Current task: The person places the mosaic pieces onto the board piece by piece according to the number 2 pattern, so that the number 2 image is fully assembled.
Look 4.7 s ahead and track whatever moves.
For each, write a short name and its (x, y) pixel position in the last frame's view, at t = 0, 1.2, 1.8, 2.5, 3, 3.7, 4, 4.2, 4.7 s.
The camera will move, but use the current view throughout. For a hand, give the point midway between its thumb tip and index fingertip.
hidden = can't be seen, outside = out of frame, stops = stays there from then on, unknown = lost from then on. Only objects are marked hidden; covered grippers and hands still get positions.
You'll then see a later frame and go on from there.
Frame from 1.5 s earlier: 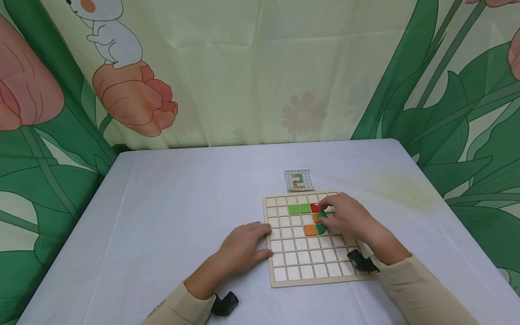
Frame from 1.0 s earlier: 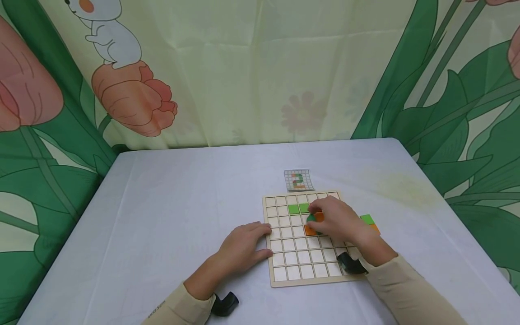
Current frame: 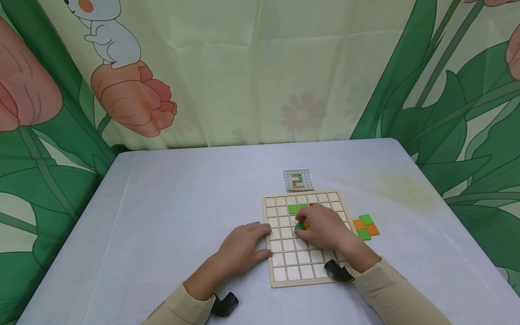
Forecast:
right hand: (299, 227) (301, 231) (297, 237) (304, 233) (328, 220) (365, 212) (369, 215) stops

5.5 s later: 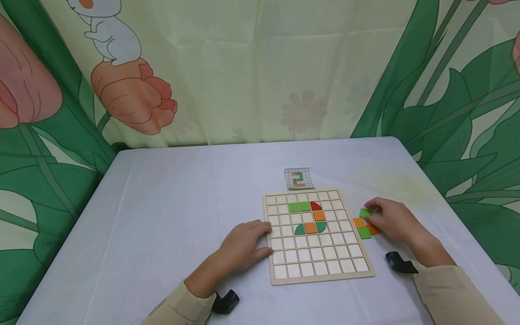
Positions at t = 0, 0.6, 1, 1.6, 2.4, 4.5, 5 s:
green square tile: (366, 213) (360, 211) (349, 215) (336, 219) (319, 230) (301, 241) (301, 241)
right hand: (369, 214) (363, 212) (353, 215) (339, 219) (321, 231) (304, 242) (305, 237)

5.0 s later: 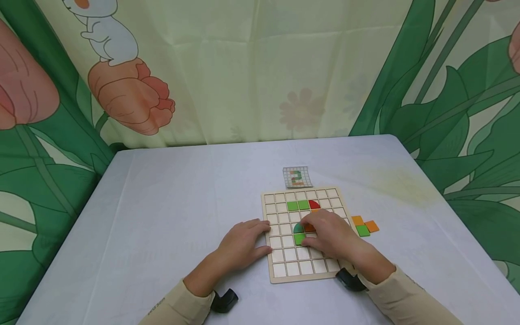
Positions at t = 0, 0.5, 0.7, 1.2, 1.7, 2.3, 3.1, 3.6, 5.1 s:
orange square tile: (372, 227) (372, 227) (372, 227) (372, 227) (372, 227) (372, 227) (370, 224) (372, 221) (339, 230)
right hand: (304, 236) (303, 233) (304, 231) (313, 225) (339, 217) (366, 221) (376, 225) (379, 224) (342, 230)

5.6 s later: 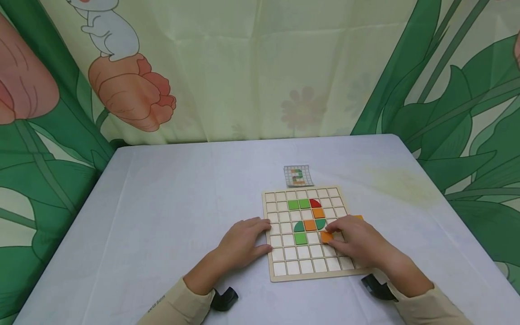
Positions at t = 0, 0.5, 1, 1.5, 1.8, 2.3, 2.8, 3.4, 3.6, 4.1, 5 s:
orange square tile: (327, 237) (315, 246) (314, 248) (308, 253) (306, 254) (303, 252) stops
right hand: (330, 238) (318, 246) (317, 250) (312, 255) (308, 256) (307, 254) (307, 252) (308, 252) (310, 250) (328, 233) (357, 217)

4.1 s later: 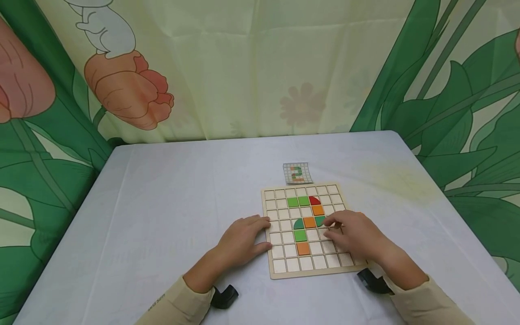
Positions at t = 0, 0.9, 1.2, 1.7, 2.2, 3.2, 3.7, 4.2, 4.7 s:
orange square tile: (358, 216) (358, 216) (358, 216) (356, 215) (359, 212) (360, 211) (359, 210) (350, 213) (332, 225)
right hand: (328, 230) (357, 215) (358, 215) (360, 214) (361, 211) (363, 212) (362, 211) (351, 215) (334, 226)

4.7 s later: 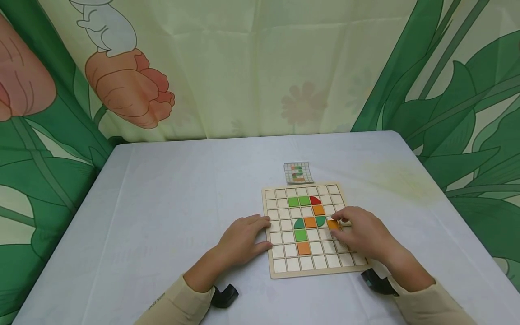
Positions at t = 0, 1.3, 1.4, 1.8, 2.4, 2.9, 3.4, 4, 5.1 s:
orange square tile: (333, 225) (317, 245) (317, 245) (316, 248) stops
right hand: (335, 226) (319, 245) (319, 246) (319, 249) (318, 249) (338, 231) (366, 226) (369, 229) (366, 223)

